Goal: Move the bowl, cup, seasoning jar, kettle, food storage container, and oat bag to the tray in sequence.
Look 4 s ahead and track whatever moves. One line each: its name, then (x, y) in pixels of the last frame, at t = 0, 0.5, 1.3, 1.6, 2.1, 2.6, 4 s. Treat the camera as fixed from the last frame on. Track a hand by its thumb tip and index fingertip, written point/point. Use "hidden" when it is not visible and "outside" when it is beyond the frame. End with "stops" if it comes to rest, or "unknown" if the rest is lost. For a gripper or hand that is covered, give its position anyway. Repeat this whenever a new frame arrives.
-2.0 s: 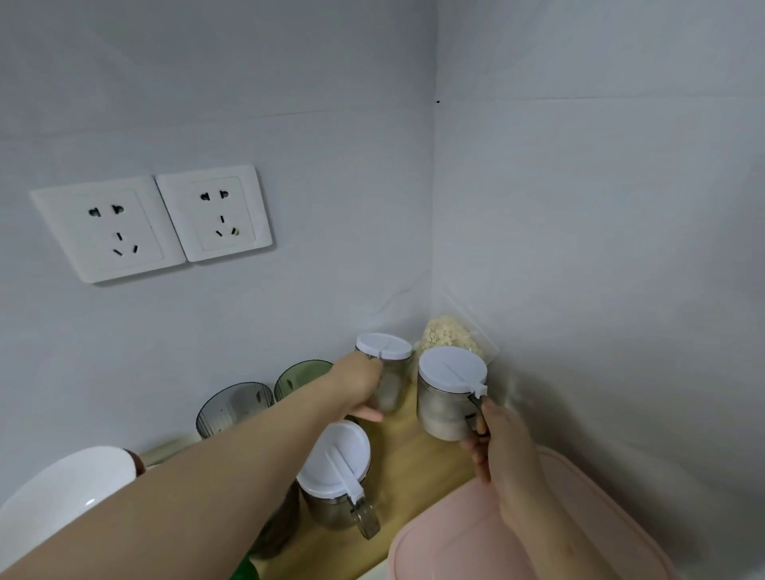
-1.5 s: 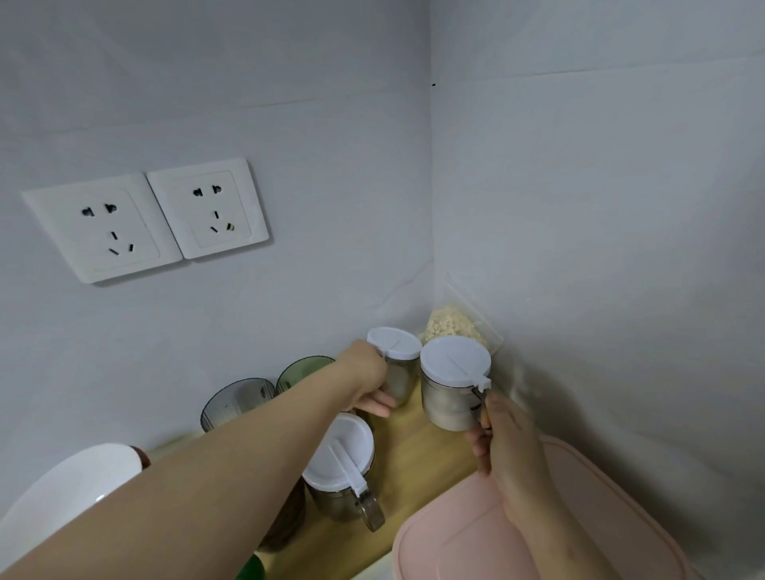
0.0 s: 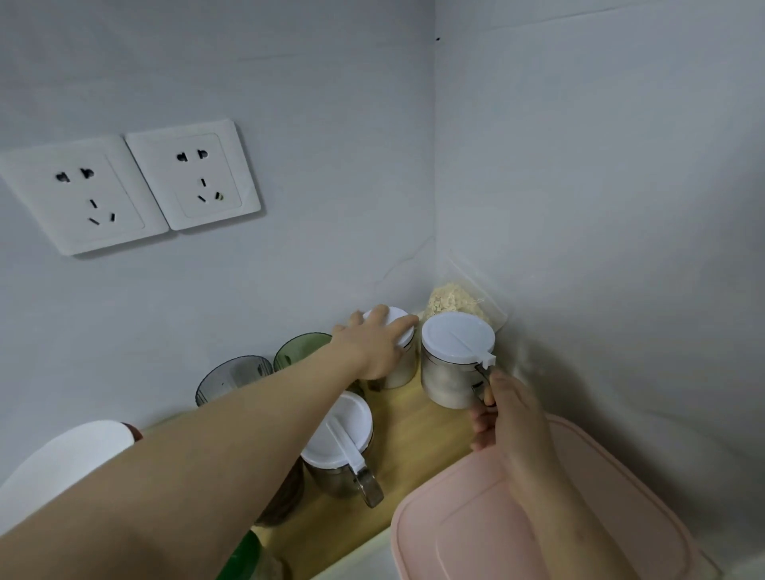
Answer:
small glass seasoning jar with white lid: (397, 344) (385, 326) stops
white-lidded glass jar of white seasoning: (455, 359) (454, 360) (432, 392) (423, 398) (421, 396) (416, 398) outside
left hand: (403, 341)/(413, 314) (431, 370)/(455, 292) (426, 404)/(445, 336) (417, 418)/(443, 344) (432, 407)/(435, 345) (438, 398)/(424, 338) outside
right hand: (494, 370)/(484, 402) (490, 373)/(482, 401) (480, 377)/(485, 372) (485, 387)/(478, 388) (482, 392)/(474, 393) (483, 393)/(473, 394) outside

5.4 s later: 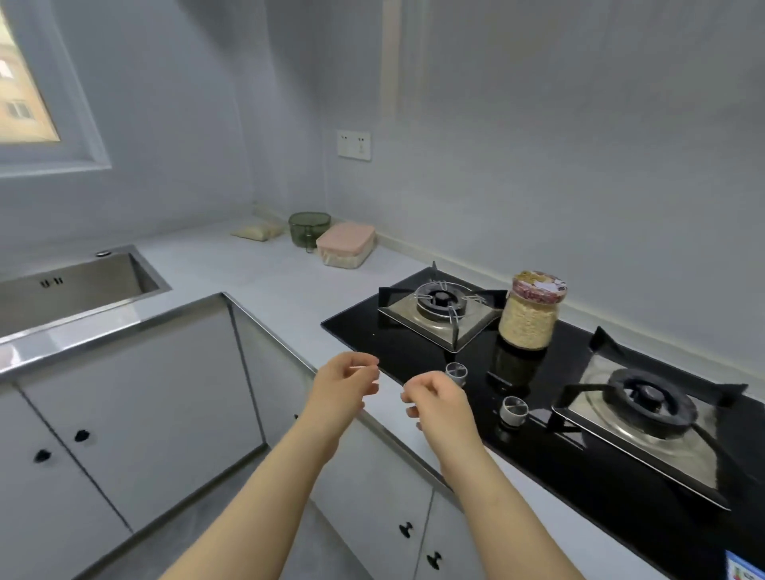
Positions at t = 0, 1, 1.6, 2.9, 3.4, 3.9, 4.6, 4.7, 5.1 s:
green divided seasoning box with handle: (310, 230) (310, 230) (310, 230) (288, 239) (289, 228) (311, 245) (453, 406) (483, 443) outside
left hand: (374, 366)/(381, 360) (257, 234)/(261, 232) (261, 224)/(266, 224) (267, 225)/(272, 238) (248, 208)/(252, 216) (281, 212)/(290, 223) (409, 335)/(407, 358) (442, 362)/(425, 388) outside
right hand: (410, 382)/(403, 384) (283, 241)/(278, 242) (286, 223)/(298, 221) (288, 230)/(287, 233) (280, 213)/(290, 220) (301, 221)/(307, 227) (431, 380)/(446, 390) (462, 422)/(481, 434) outside

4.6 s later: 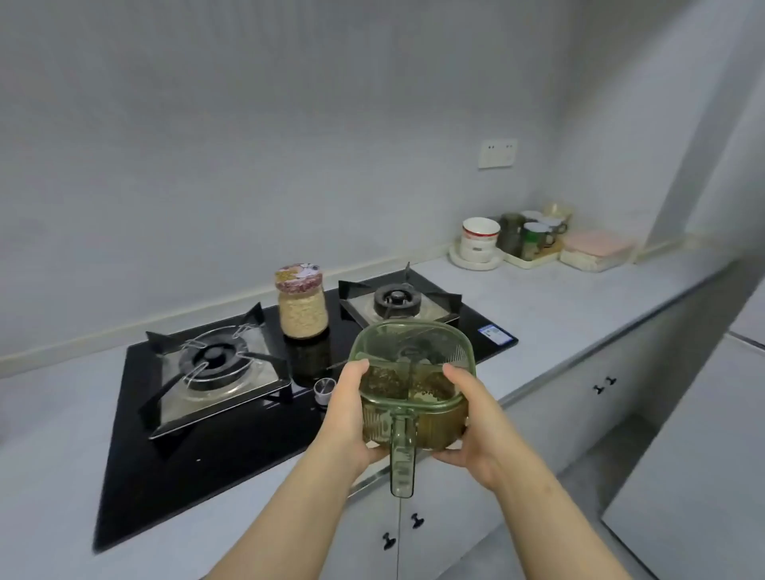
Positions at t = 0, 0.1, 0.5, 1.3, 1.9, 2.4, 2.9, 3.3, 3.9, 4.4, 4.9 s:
green divided seasoning box with handle: (412, 385) (455, 378) (558, 319) (583, 269) (570, 270) (560, 270) (554, 271) (556, 268) (554, 266) (554, 266) hidden
left hand: (378, 361)/(401, 377) (428, 348)/(455, 369) (543, 287)/(551, 301) (580, 247)/(585, 254) (573, 250)/(578, 253) (567, 255)/(576, 254) (568, 255)/(568, 258) (567, 254)/(573, 254) (555, 251)/(552, 253) (479, 288)/(479, 288) (360, 407)/(359, 405)
right hand: (438, 366)/(431, 368) (485, 361)/(479, 362) (594, 300)/(581, 309) (613, 249)/(610, 252) (594, 248)/(593, 254) (584, 249)/(580, 256) (577, 246)/(579, 263) (590, 249)/(585, 257) (590, 246)/(584, 244) (497, 282)/(490, 279) (374, 381)/(365, 385)

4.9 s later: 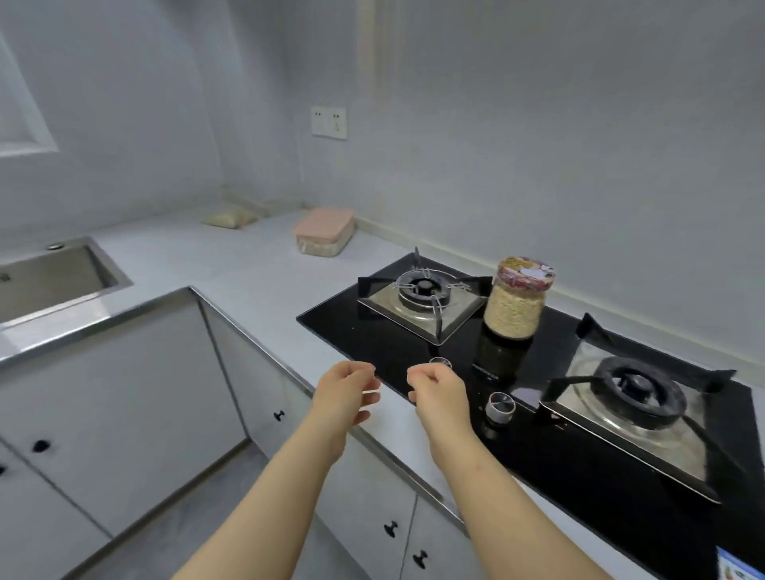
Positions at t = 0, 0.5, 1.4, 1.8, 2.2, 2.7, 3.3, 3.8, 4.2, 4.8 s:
clear food container with pink lid: (325, 231) (325, 231) (325, 231) (323, 229) (325, 234) (325, 235) (317, 222) (311, 221) (306, 216) (318, 238)
left hand: (370, 366)/(377, 367) (267, 263)/(272, 264) (259, 217)/(262, 218) (295, 224)/(294, 227) (300, 228)/(298, 235) (298, 229)/(300, 235) (297, 208)/(299, 215) (288, 202)/(288, 209) (279, 190)/(282, 203) (282, 219)/(289, 227)
right hand: (413, 371)/(404, 366) (299, 264)/(295, 265) (283, 230)/(279, 229) (329, 233)/(338, 232) (331, 233)/(333, 238) (328, 235)/(326, 243) (319, 212)/(317, 216) (315, 202)/(311, 212) (303, 199)/(305, 207) (310, 217)/(327, 234)

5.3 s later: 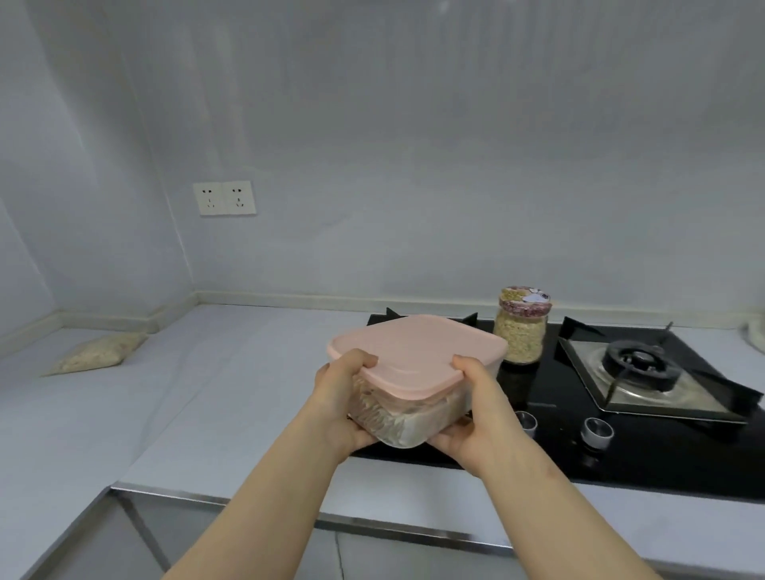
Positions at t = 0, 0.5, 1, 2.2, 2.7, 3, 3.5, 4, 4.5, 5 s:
clear food container with pink lid: (415, 373) outside outside outside outside outside outside outside stops
left hand: (381, 367)/(374, 367) outside outside outside outside outside outside outside outside outside
right hand: (440, 360)/(450, 369) outside outside outside outside outside outside outside outside outside

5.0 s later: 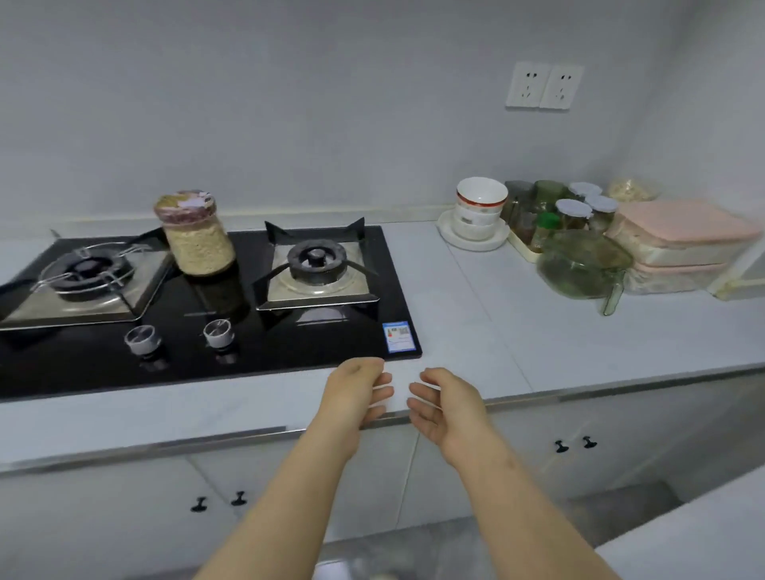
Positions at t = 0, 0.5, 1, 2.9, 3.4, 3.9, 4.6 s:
left hand: (381, 362)/(387, 363) outside/(15, 438) outside unknown
right hand: (419, 374)/(412, 376) (83, 434)/(79, 434) outside outside outside outside outside

